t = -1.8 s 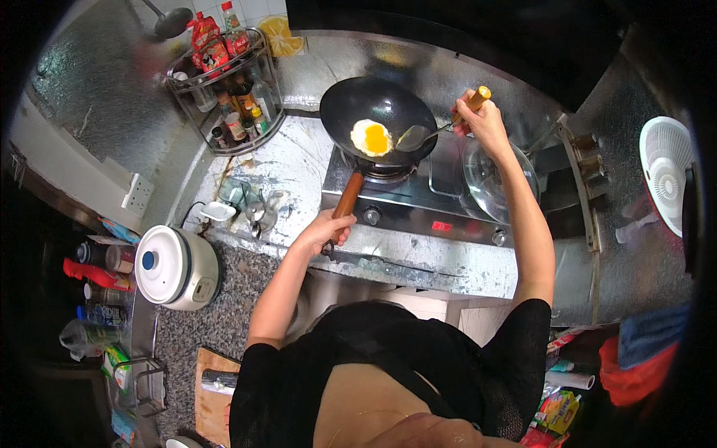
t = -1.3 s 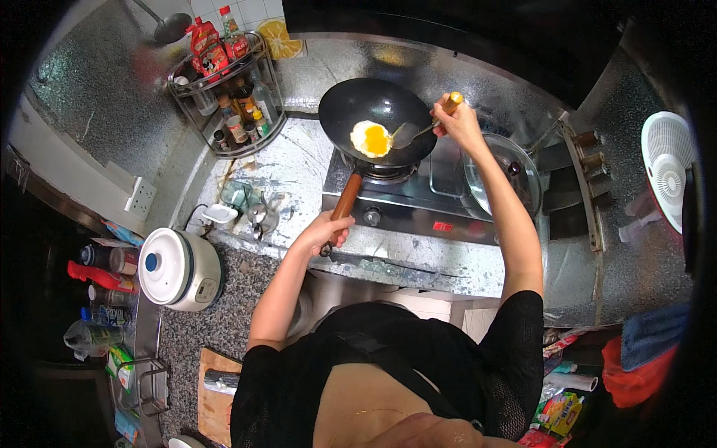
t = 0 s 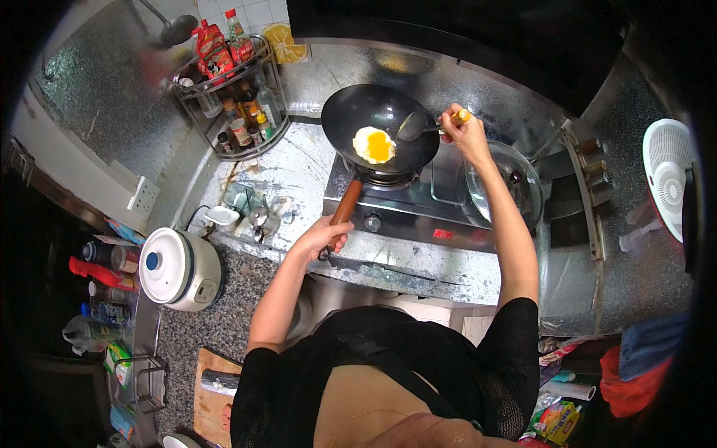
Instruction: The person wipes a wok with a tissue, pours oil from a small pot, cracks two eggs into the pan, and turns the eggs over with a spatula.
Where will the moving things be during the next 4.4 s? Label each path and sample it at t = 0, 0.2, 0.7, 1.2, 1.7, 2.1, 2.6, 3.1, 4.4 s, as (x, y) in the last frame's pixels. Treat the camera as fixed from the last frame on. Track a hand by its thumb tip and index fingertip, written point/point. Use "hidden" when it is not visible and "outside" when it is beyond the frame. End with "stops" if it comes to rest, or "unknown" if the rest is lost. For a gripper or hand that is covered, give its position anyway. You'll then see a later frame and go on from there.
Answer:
metal spatula with yellow wooden handle: (435, 128) (448, 133) (437, 146) (440, 125) (447, 142) (429, 156) (425, 127) (457, 140) (456, 134)
right hand: (444, 115)/(446, 122) (456, 111)/(460, 120) (457, 127)/(455, 135) (448, 117)/(452, 122) (467, 107)/(467, 118) (456, 146)/(451, 153) (434, 129)/(437, 130) (478, 114)/(478, 126) (472, 93)/(475, 109)

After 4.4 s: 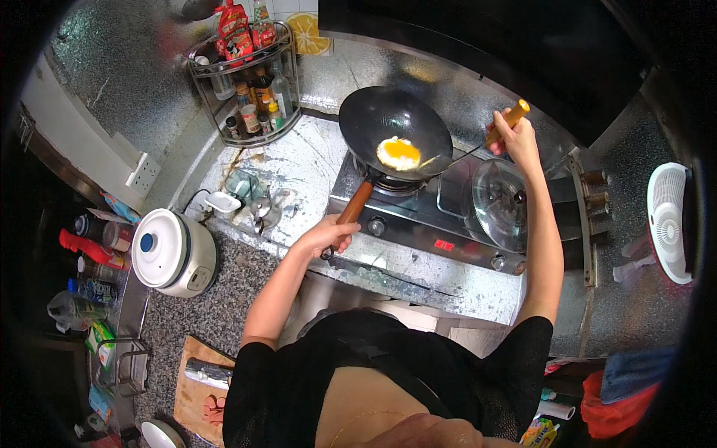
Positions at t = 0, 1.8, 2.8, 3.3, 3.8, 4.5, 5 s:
metal spatula with yellow wooden handle: (473, 150) (434, 175) (374, 153) (460, 157) (462, 163) (457, 150) (450, 151)
fried egg: (398, 153) (391, 140) (371, 143) (395, 150) stops
right hand: (495, 112)/(494, 128) (461, 173)/(455, 175) (376, 175)/(371, 158) (480, 155)/(475, 160) (485, 155)/(479, 163) (483, 140)/(476, 147) (476, 132)/(469, 139)

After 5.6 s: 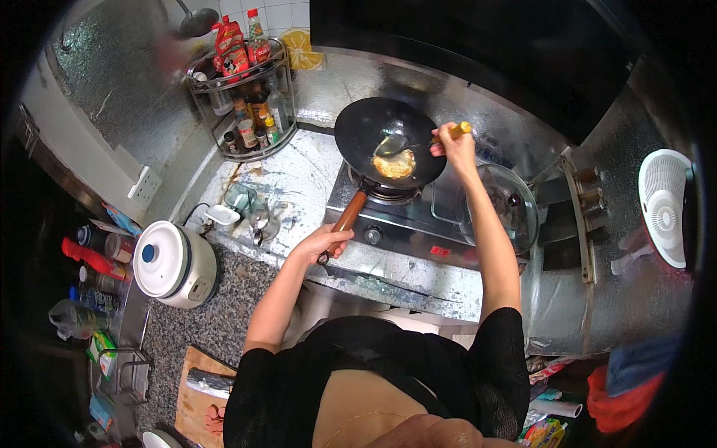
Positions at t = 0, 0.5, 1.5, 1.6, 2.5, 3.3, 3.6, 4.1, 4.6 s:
metal spatula with yellow wooden handle: (425, 144) (430, 153) (436, 146) (432, 145) (425, 144) (425, 148) (422, 147) (457, 149) (442, 156)
right hand: (442, 126)/(438, 134) (448, 134)/(445, 142) (456, 123)/(453, 132) (447, 123)/(445, 131) (440, 119)/(438, 128) (455, 127)/(446, 132) (442, 123)/(436, 131) (481, 116)/(477, 126) (465, 127)/(461, 137)

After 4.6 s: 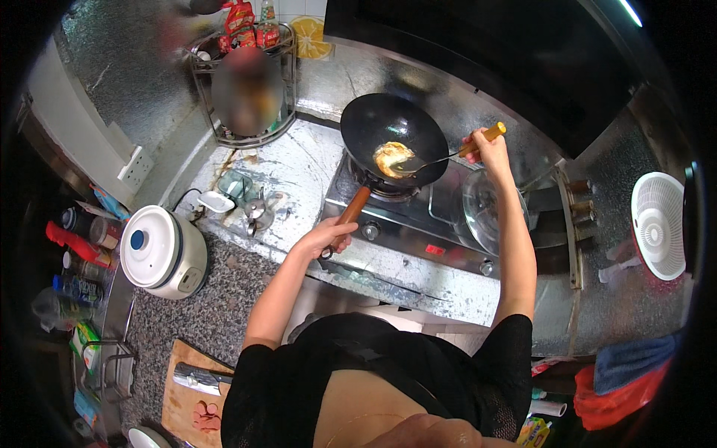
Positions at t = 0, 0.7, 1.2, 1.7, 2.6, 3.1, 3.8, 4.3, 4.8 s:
metal spatula with yellow wooden handle: (448, 157) (441, 160) (444, 157) (457, 156) (428, 139) (434, 133) (466, 153) (441, 147) (438, 160)
fried egg: (394, 159) (394, 159) (394, 159) (400, 160) (387, 145) (390, 153) (396, 155) (385, 144) (387, 157)
right hand: (474, 131)/(468, 140) (464, 138)/(458, 147) (463, 133)/(458, 144) (479, 135)/(475, 145) (445, 111)/(445, 121) (456, 110)/(451, 120) (490, 127)/(486, 138) (464, 124)/(460, 132) (469, 137)/(464, 147)

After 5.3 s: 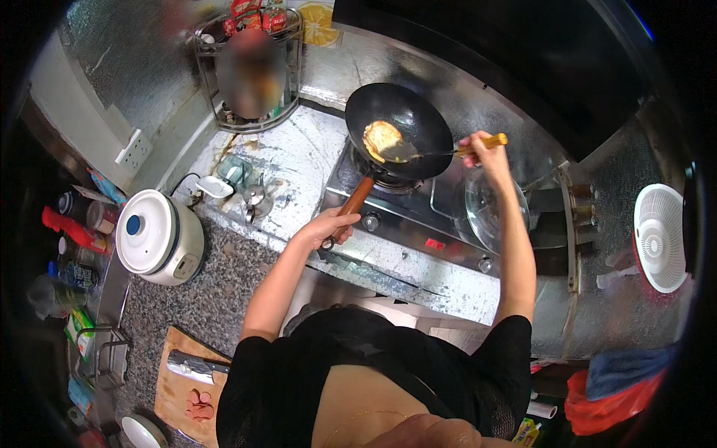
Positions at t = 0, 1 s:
fried egg: (382, 141) (402, 141)

